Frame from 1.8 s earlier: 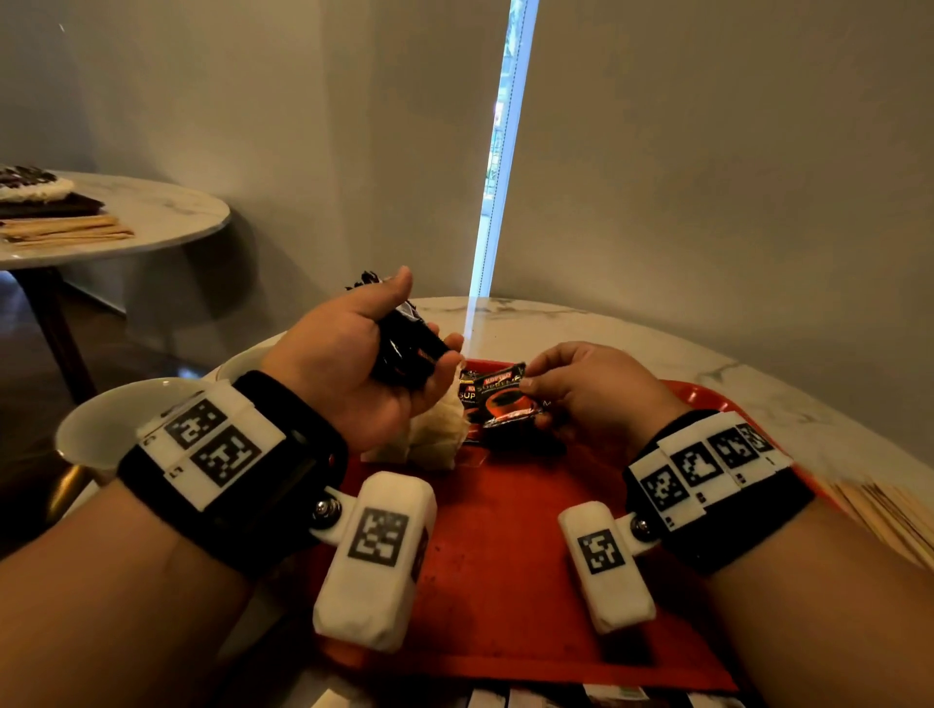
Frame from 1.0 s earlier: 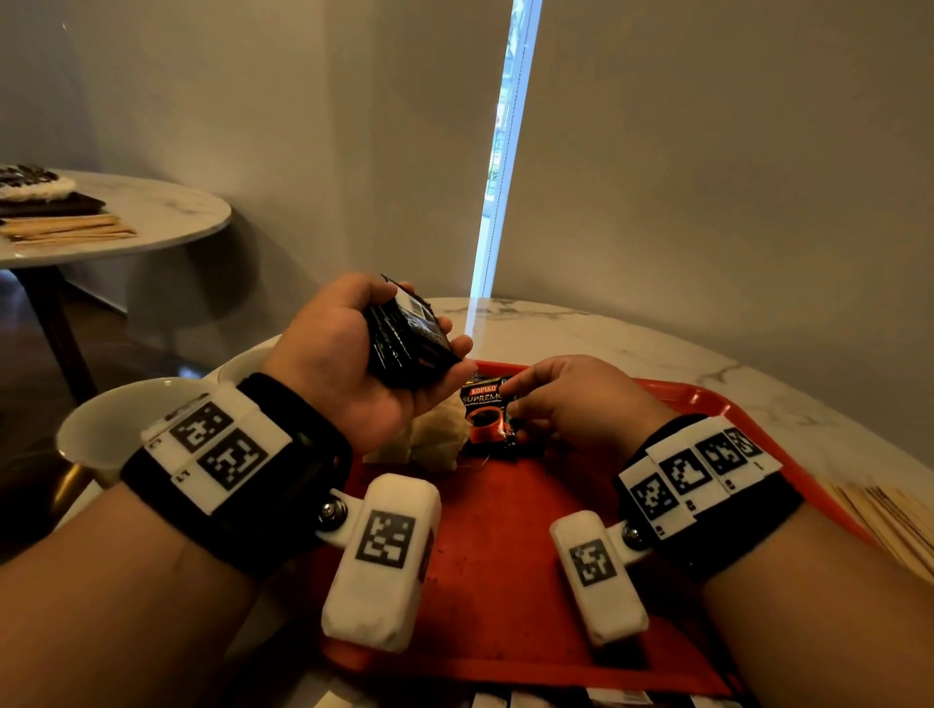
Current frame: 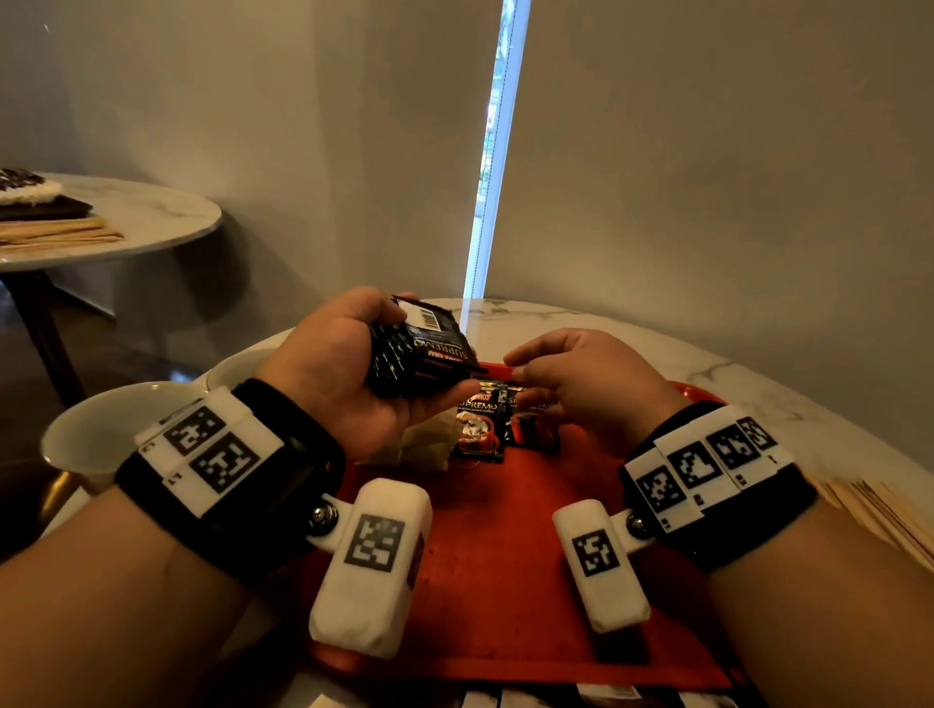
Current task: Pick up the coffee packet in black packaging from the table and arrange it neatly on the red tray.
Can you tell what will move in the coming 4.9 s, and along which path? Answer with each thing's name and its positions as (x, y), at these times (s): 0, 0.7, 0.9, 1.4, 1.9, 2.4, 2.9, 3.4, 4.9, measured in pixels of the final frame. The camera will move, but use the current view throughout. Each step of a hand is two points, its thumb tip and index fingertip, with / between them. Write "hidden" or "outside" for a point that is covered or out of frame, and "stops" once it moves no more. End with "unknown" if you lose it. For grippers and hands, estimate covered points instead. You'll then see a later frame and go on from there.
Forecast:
stack of black coffee packets: (417, 350) (422, 363) (424, 363) (408, 349) (409, 351) (412, 351) (410, 350) (411, 352) (407, 369)
black Kopiko coffee packet: hidden (461, 321) hidden (553, 407) (532, 438) (533, 439) (531, 452) stops
left hand: (416, 315)/(446, 308) (433, 321)/(466, 318) (437, 324)/(468, 329) (419, 308)/(454, 324) (421, 313)/(454, 327) (422, 313)/(452, 324) (422, 311)/(453, 325) (423, 310)/(460, 326) (422, 321)/(443, 330)
right hand: (517, 378)/(503, 369) (492, 368)/(485, 330) (507, 339)/(499, 315) (561, 385)/(561, 369) (555, 408)/(546, 391) (552, 408)/(546, 392) (558, 354)/(563, 377) (552, 340)/(541, 373) (545, 320)/(551, 317)

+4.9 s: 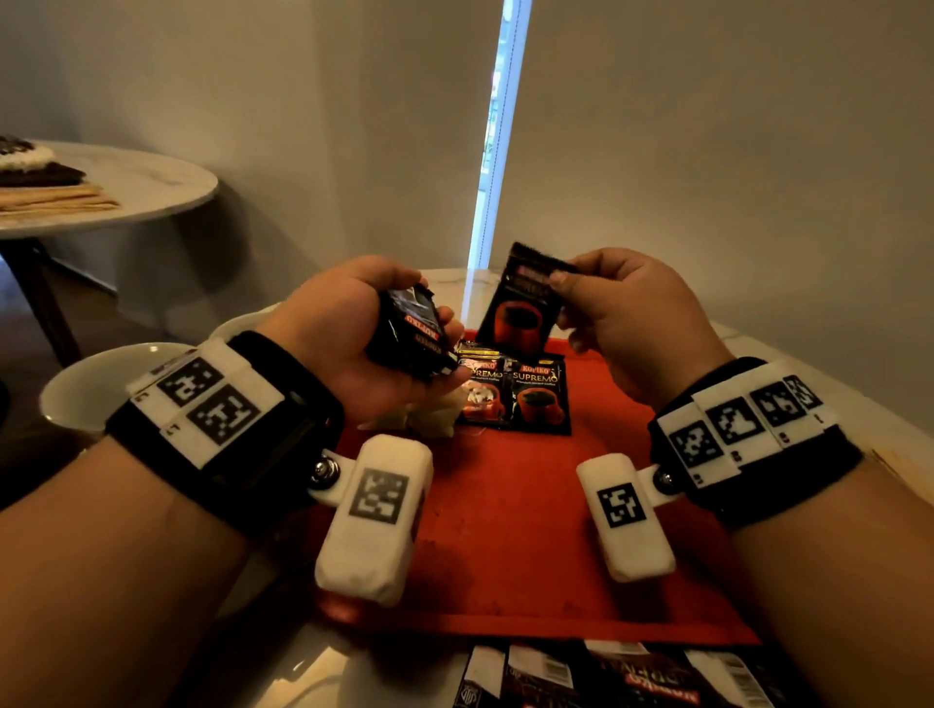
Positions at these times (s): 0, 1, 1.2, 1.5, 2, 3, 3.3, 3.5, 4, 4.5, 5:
stack of black coffee packets: (412, 331) (443, 362) (443, 363) (447, 365) (448, 366) (441, 360) (433, 342) (435, 346) (441, 348) (435, 357) (439, 361)
black Kopiko coffee packet: (522, 302) (495, 393) (495, 395) (496, 398) (495, 400) stops
black Kopiko coffee packet: hidden hidden hidden hidden hidden hidden hidden (450, 315) (467, 304) (550, 371) (540, 398)
left hand: (427, 282)/(449, 292) (464, 313)/(474, 328) (466, 312)/(474, 328) (467, 316)/(482, 336) (471, 318)/(482, 336) (464, 307)/(477, 322) (441, 277)/(473, 303) (438, 295)/(482, 308) (454, 294)/(481, 310) (453, 300)/(471, 319) (459, 303)/(472, 323)
right hand: (554, 283)/(560, 279) (516, 360)/(520, 355) (515, 349)/(520, 355) (520, 345)/(526, 352) (510, 354)/(516, 373) (505, 353)/(513, 368) (502, 351)/(483, 314) (484, 384)/(467, 313) (499, 318)/(488, 304) (570, 346)/(567, 340) (556, 363)/(554, 360)

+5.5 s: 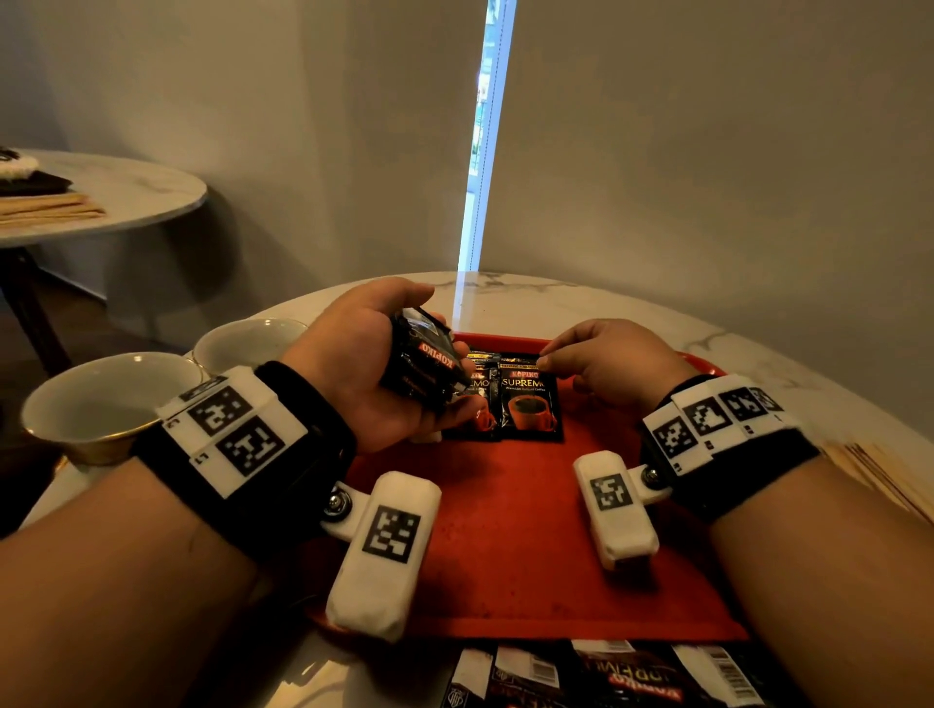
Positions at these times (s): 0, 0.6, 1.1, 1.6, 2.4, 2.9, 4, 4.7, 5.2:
stack of black coffee packets: (425, 358) (425, 351) (423, 354) (415, 345) (410, 345) (390, 324) (422, 375) (420, 375) (415, 369)
black Kopiko coffee packet: hidden (440, 313) (443, 320) (488, 332) (477, 358) (501, 341) (484, 412) (478, 410) (476, 408)
left hand: (440, 294)/(457, 321) (434, 296)/(461, 308) (437, 301)/(463, 311) (466, 293)/(475, 274) (465, 289)/(461, 268) (408, 255)/(420, 270) (452, 325)/(459, 339) (449, 327)/(458, 335) (442, 317)/(457, 328)
right hand: (541, 360)/(541, 359) (506, 359)/(456, 315) (472, 351)/(456, 319) (505, 289)/(519, 290) (493, 297)/(474, 300) (522, 314)/(538, 292) (512, 378)/(505, 372) (520, 375)/(501, 368) (514, 356)/(508, 359)

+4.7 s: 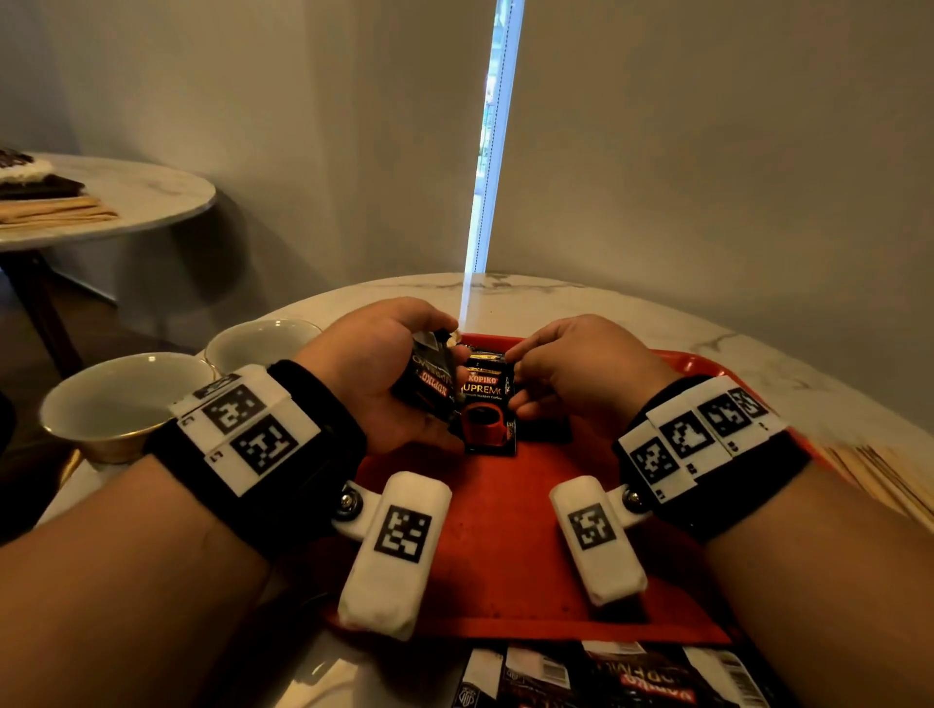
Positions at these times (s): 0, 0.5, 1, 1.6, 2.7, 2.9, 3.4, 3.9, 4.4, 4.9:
stack of black coffee packets: (429, 375) (424, 369) (423, 347) (428, 360) (430, 363) (428, 363) (436, 375) (437, 374) (433, 369) (428, 348)
black Kopiko coffee packet: hidden hidden hidden (451, 318) (539, 399) (539, 405) (544, 413) (542, 413) (542, 414) (549, 434)
left hand: (457, 327)/(466, 335) (451, 317)/(465, 328) (417, 306)/(465, 300) (444, 300)/(468, 306) (447, 308)/(470, 325) (445, 307)/(468, 323) (451, 319)/(473, 335) (455, 320)/(476, 334) (449, 314)/(474, 330) (418, 307)/(467, 309)
right hand: (528, 376)/(509, 369) (522, 357)/(517, 359) (508, 360)/(505, 362) (481, 379)/(459, 324) (551, 359)/(548, 361) (549, 365)/(549, 368) (555, 373)/(561, 384) (549, 372)/(550, 376) (550, 365)/(551, 371) (520, 316)/(515, 308)

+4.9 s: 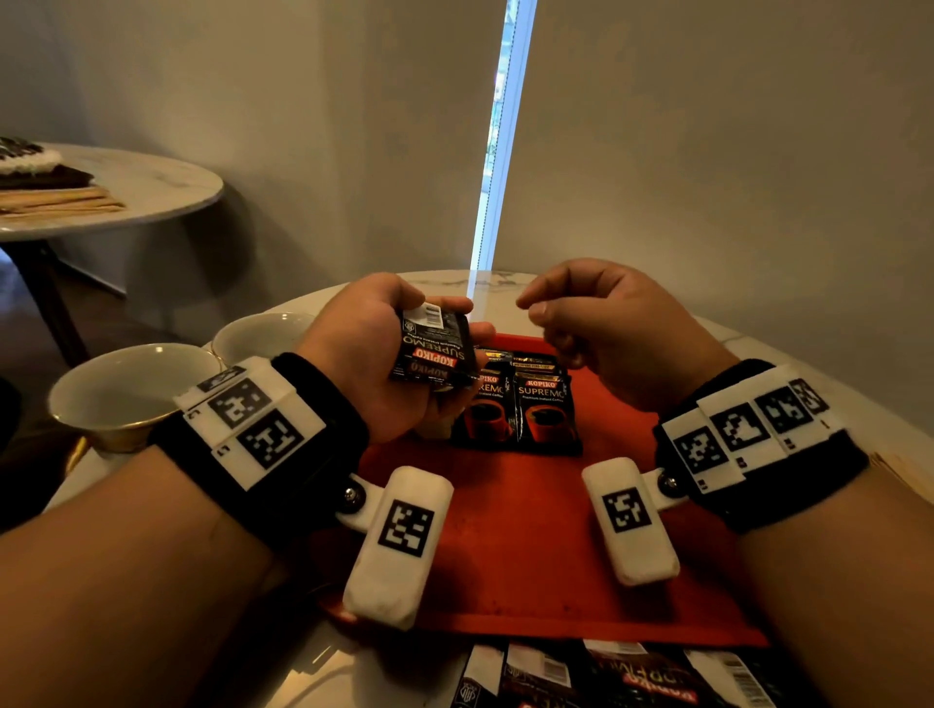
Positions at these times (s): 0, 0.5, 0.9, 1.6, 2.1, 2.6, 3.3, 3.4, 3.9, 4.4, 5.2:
stack of black coffee packets: (433, 345) (435, 350) (430, 353) (432, 356) (408, 342) (432, 368) (428, 366) (427, 365) (424, 362) hidden hidden
black Kopiko coffee packet: hidden (446, 321) (473, 304) (509, 372) (514, 388) (497, 413) (486, 414) (486, 414) (488, 428) stops
black Kopiko coffee packet: hidden hidden hidden hidden hidden hidden hidden hidden hidden (451, 326) (500, 363)
left hand: (424, 303)/(474, 306) (436, 306)/(471, 292) (454, 284)/(487, 319) (478, 327)/(491, 297) (419, 305)/(446, 302) (446, 335)/(468, 331) (441, 334)/(469, 328) (439, 336)/(468, 330) (441, 327)/(472, 328) (441, 313)/(465, 313) (483, 282)/(489, 306)
right hand: (526, 314)/(522, 305) (495, 366)/(475, 323) (504, 322)/(514, 311) (508, 325)/(510, 314) (544, 352)/(534, 340) (525, 375)/(516, 373) (516, 367)/(507, 365) (520, 366)/(510, 364) (525, 354)/(515, 356) (491, 381)/(469, 314) (504, 302)/(513, 290)

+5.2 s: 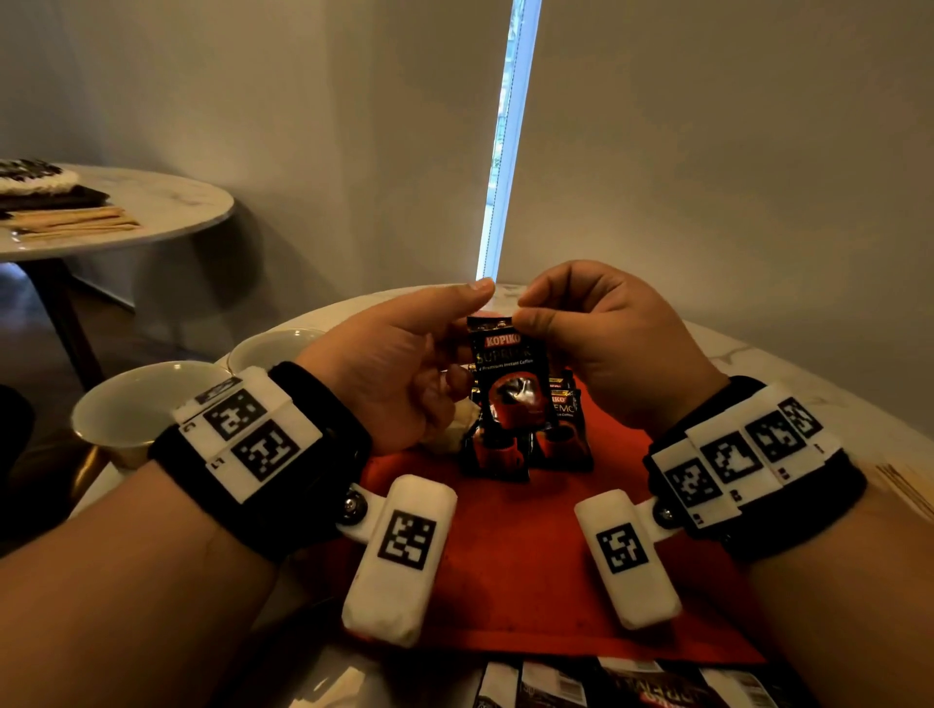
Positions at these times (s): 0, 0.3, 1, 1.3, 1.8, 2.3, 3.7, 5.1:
black Kopiko coffee packet: (511, 378) (512, 394) (565, 435) (566, 437) (561, 441) (562, 441) (562, 441) hidden
bunch of black coffee packets: hidden hidden hidden hidden hidden hidden outside (572, 402)
left hand: (493, 299)/(499, 322) (499, 334)/(493, 343) (469, 309)/(483, 331) (469, 310)/(483, 331) (492, 330)/(500, 358) (505, 349)/(515, 377) (514, 302)/(533, 333) (579, 293)/(628, 335)
right hand: (513, 318)/(522, 306) (514, 333)/(500, 319) (570, 392)/(553, 392) (569, 398)/(556, 394) (567, 396)/(556, 394) (542, 363)/(539, 365) outside (649, 506)/(651, 322)

